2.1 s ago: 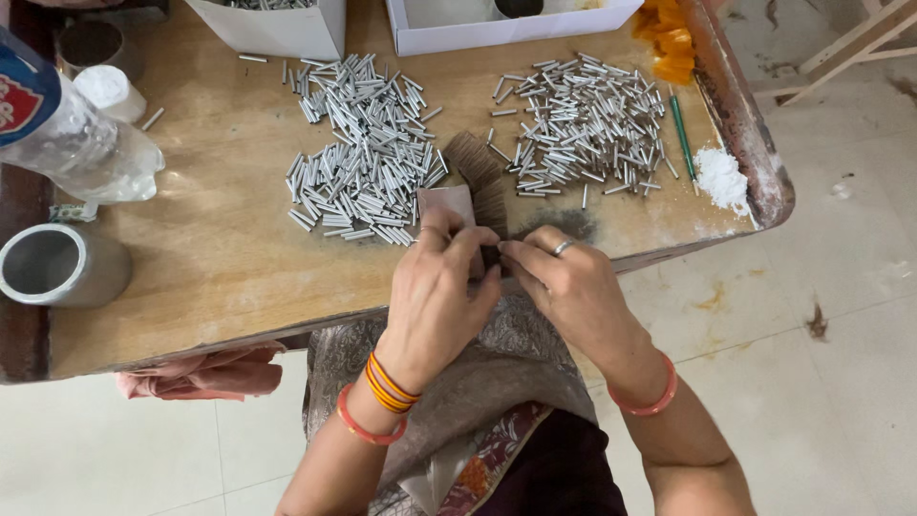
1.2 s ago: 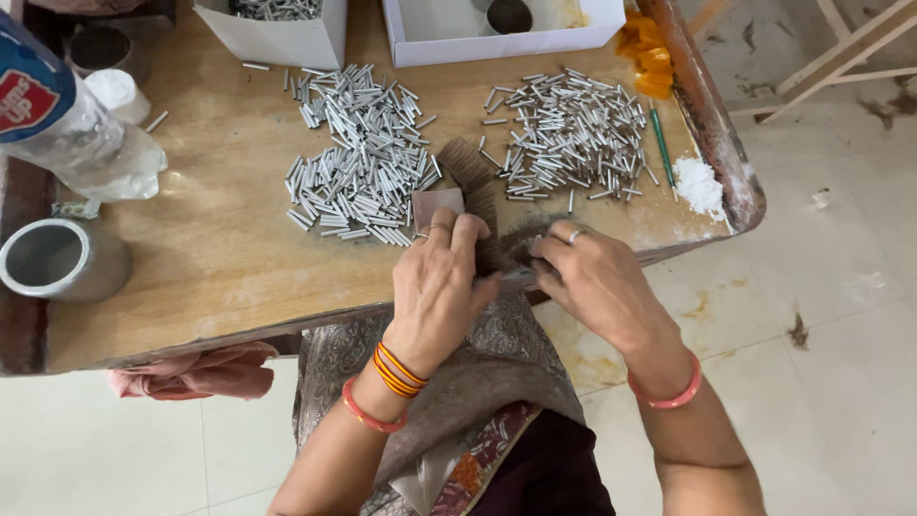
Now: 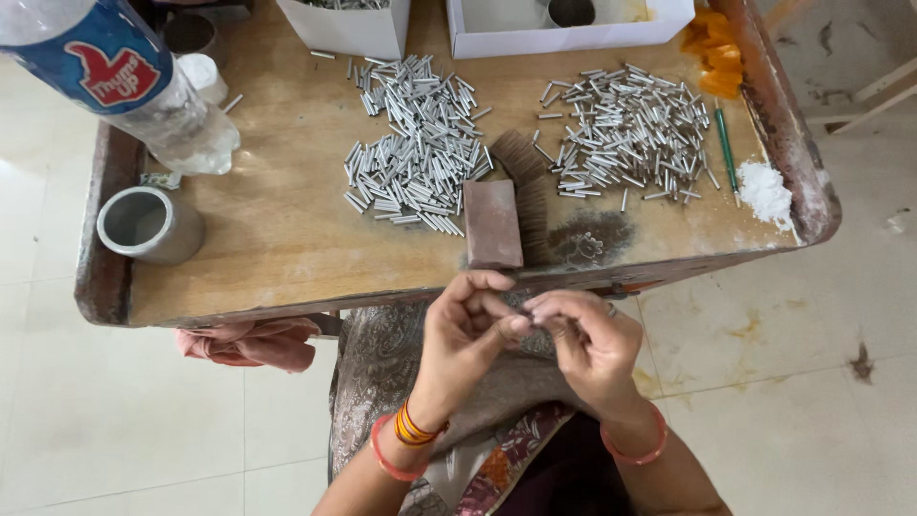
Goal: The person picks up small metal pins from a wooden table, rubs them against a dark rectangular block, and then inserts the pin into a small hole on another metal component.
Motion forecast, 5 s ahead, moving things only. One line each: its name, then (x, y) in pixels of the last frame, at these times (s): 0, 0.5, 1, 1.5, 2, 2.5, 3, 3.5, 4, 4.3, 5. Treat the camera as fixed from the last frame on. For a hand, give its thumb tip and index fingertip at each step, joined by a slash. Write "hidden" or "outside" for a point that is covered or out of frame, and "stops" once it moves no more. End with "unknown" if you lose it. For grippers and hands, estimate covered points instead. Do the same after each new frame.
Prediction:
small silver metal tube: hidden hidden hidden (530, 306) (541, 313) (530, 311) (515, 317) (510, 321) (511, 335) (511, 347) (487, 312)
small tuft of brown bristles: (524, 312) (571, 261) (570, 262) (560, 309) (554, 313) hidden hidden hidden hidden hidden hidden
left hand: (522, 318)/(509, 283) (443, 228)/(436, 223) (427, 231)/(422, 220) (524, 320)/(523, 308) (530, 319)/(483, 274) (509, 309)/(468, 294) (506, 318)/(452, 288) (502, 322)/(451, 300) (501, 336)/(449, 318) (504, 344)/(455, 335) (488, 317)/(457, 304)
right hand: (545, 313)/(546, 310) (581, 248)/(585, 244) (575, 259)/(578, 254) (572, 310)/(568, 302) (559, 313)/(557, 308) (542, 330)/(541, 298) (522, 329)/(521, 314) (520, 331)/(524, 320) (536, 351)/(530, 321) (528, 360)/(528, 346) (506, 400)/(509, 321)

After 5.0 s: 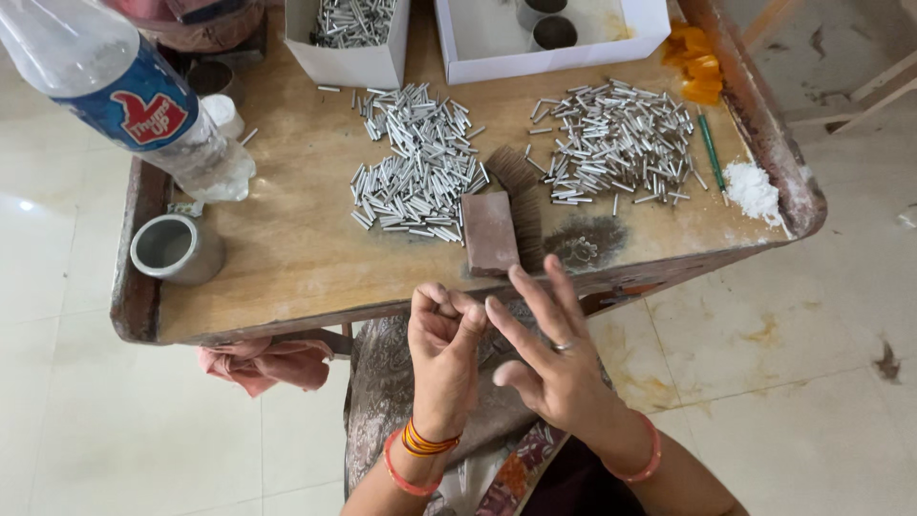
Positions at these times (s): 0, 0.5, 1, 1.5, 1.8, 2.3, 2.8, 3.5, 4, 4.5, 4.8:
small silver metal tube: (480, 307) (505, 275) (530, 244) (554, 213) stops
small silver metal tube: hidden hidden hidden hidden hidden hidden hidden hidden hidden (514, 292) (530, 302)
small tuft of brown bristles: hidden hidden hidden hidden hidden (560, 224) (547, 265) (517, 301) (569, 259) (542, 289) (541, 300)
left hand: (477, 308)/(448, 298) (495, 310)/(465, 294) (527, 258)/(505, 203) (518, 231)/(517, 197) (516, 219)/(522, 189) (522, 227)/(520, 199) (490, 282)/(480, 262) (510, 312)/(497, 272) (426, 241)/(421, 233) (501, 303)/(502, 285) (520, 307)/(483, 267)
right hand: (493, 379)/(491, 305) (564, 283)/(564, 265) (595, 250)/(597, 196) (538, 228)/(534, 205) (532, 222)/(535, 210) (573, 226)/(577, 215) (557, 273)/(561, 266) (519, 332)/(526, 308) (581, 251)/(580, 248) (552, 289)/(549, 285) (550, 298)/(548, 295)

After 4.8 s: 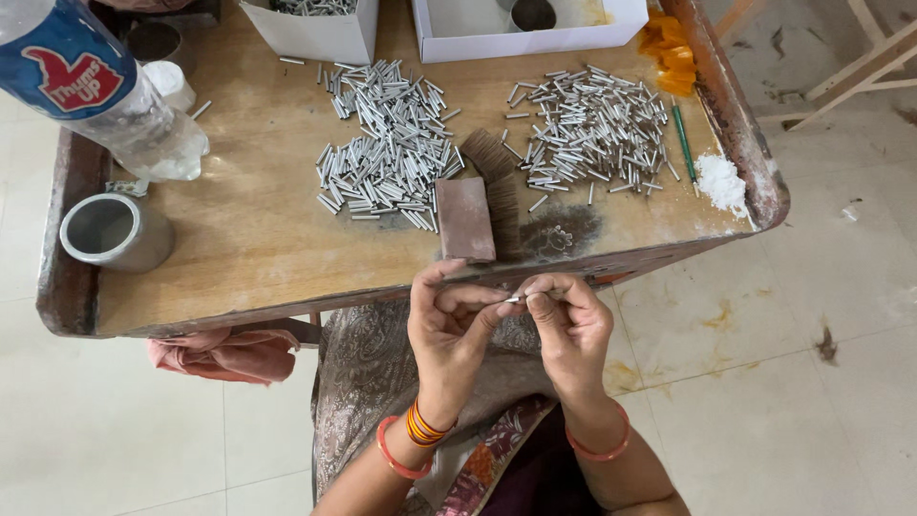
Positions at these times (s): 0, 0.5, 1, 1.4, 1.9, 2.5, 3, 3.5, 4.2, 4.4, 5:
small silver metal tube: (513, 300) (505, 301) (491, 299) (491, 310) (477, 302) hidden hidden hidden hidden hidden hidden
small tuft of brown bristles: hidden hidden hidden hidden hidden hidden hidden hidden (538, 252) (535, 256) (500, 293)
left hand: (502, 305)/(464, 263) (492, 301)/(445, 281) (475, 304)/(423, 275) (477, 311)/(427, 280) (469, 307)/(426, 271) (496, 282)/(453, 232) (489, 247)/(472, 206) (499, 226)/(502, 200) (503, 267)/(493, 200) (487, 295)/(469, 267) (499, 302)/(474, 259)
right hand: (533, 295)/(531, 292) (514, 305)/(518, 292) (500, 308)/(501, 295) (507, 310)/(501, 302) (487, 334)/(518, 268) (564, 238)/(594, 185) (534, 223)/(537, 195) (513, 227)/(516, 211) (549, 272)/(554, 246) (549, 266)/(552, 255) (503, 326)/(514, 298)

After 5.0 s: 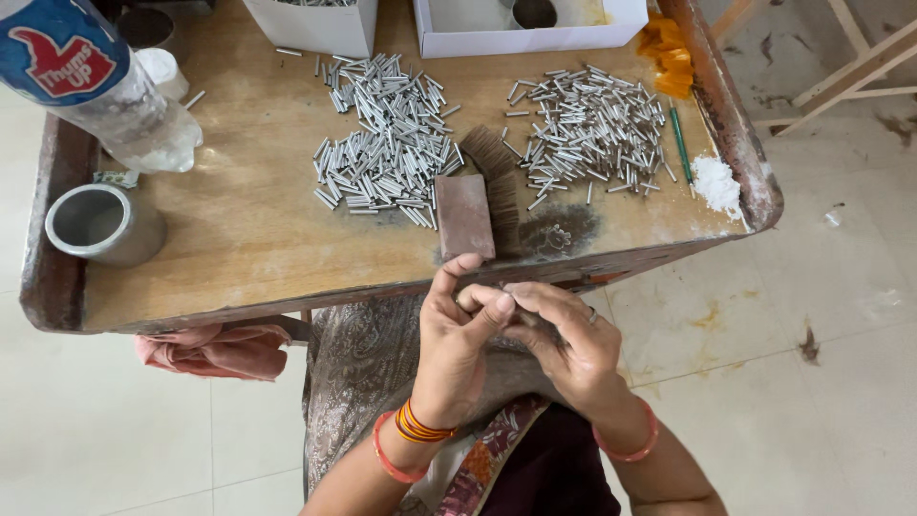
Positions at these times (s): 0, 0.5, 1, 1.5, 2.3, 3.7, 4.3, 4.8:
small silver metal tube: hidden hidden hidden (516, 303) (496, 302) hidden hidden hidden
small tuft of brown bristles: (506, 291) (554, 246) (547, 261) (527, 300) hidden hidden hidden hidden
left hand: (505, 300)/(479, 257) (420, 245)/(426, 232) (425, 240)/(423, 237) (505, 310)/(467, 265) (484, 304)/(438, 279) (503, 272)/(486, 202) (513, 230)/(515, 198) (515, 234)/(510, 221)
right hand: (508, 324)/(520, 296) (567, 242)/(567, 240) (556, 260)/(552, 254) (536, 299)/(534, 295) (504, 314)/(508, 297) (577, 226)/(566, 174) (529, 231)/(521, 207) (524, 235)/(530, 221)

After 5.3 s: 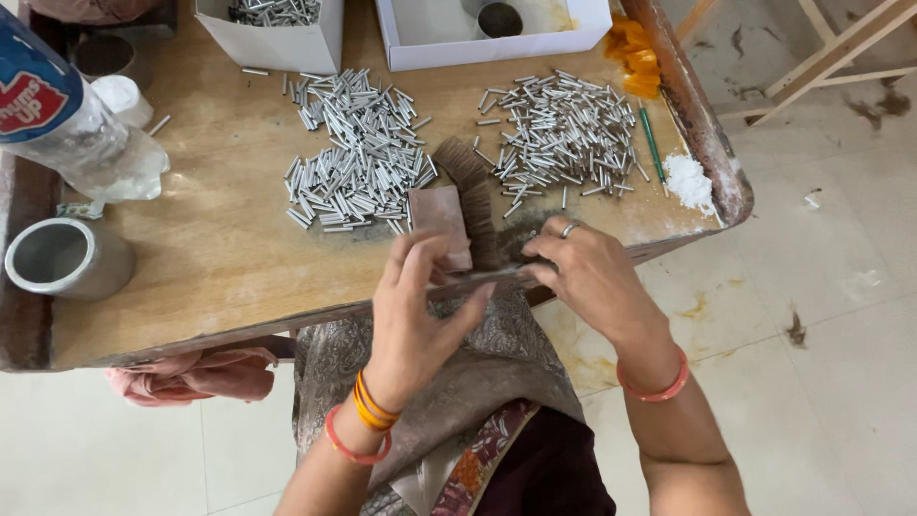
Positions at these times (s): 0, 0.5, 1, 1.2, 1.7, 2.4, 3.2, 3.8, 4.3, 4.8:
small silver metal tube: hidden hidden hidden hidden (446, 273) (490, 308) (470, 320) (466, 329) (457, 317) hidden
small tuft of brown bristles: (517, 255) (508, 309) (493, 307) (525, 259) (516, 287) (500, 308) hidden hidden hidden hidden
left hand: (484, 302)/(459, 250) (498, 310)/(472, 265) (474, 315)/(455, 280) (396, 246)/(397, 232) (421, 286)/(425, 275) (480, 315)/(429, 289) (460, 323)/(406, 298) (459, 329)/(403, 308) (448, 322)/(406, 300) (463, 311)/(416, 286)
right hand: (531, 281)/(534, 253) (507, 327)/(510, 320) (505, 302)/(506, 300) (540, 248)/(541, 246) (524, 282)/(524, 277) (504, 306)/(507, 300) (483, 325)/(483, 312) (486, 330)/(478, 321) (464, 350)/(508, 285) (503, 275)/(504, 263)

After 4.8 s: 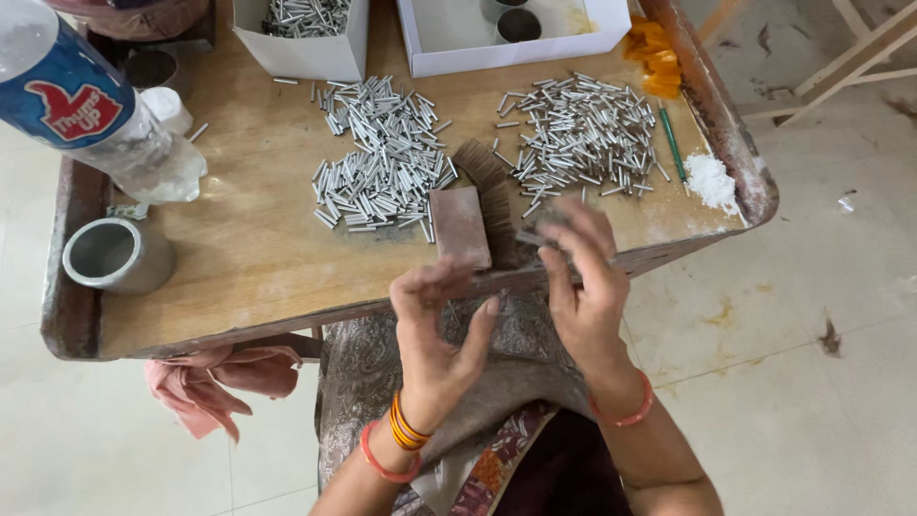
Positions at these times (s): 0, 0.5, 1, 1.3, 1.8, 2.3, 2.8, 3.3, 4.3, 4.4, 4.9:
small silver metal tube: hidden hidden hidden hidden hidden hidden hidden hidden (510, 301) (508, 300) (489, 304)
small tuft of brown bristles: hidden hidden hidden (521, 241) (542, 252) (524, 295) (509, 304) (542, 251) (519, 299) hidden hidden
left hand: (481, 299)/(436, 273) (495, 258)/(482, 215) (509, 242)/(508, 219) (514, 239)/(507, 232) (510, 295)/(491, 255) (517, 299)/(491, 256) (495, 304)/(484, 272) (423, 223)/(420, 218) (499, 306)/(446, 270) (491, 302)/(443, 280) (482, 305)/(432, 277)
right hand: (522, 265)/(522, 252) (550, 231)/(544, 189) (522, 244)/(522, 230) (524, 243)/(529, 231) (555, 269)/(557, 246) (519, 313)/(521, 305) (516, 298)/(517, 291) (555, 246)/(555, 242) (524, 297)/(527, 291) (525, 297)/(532, 289) (501, 310)/(498, 296)

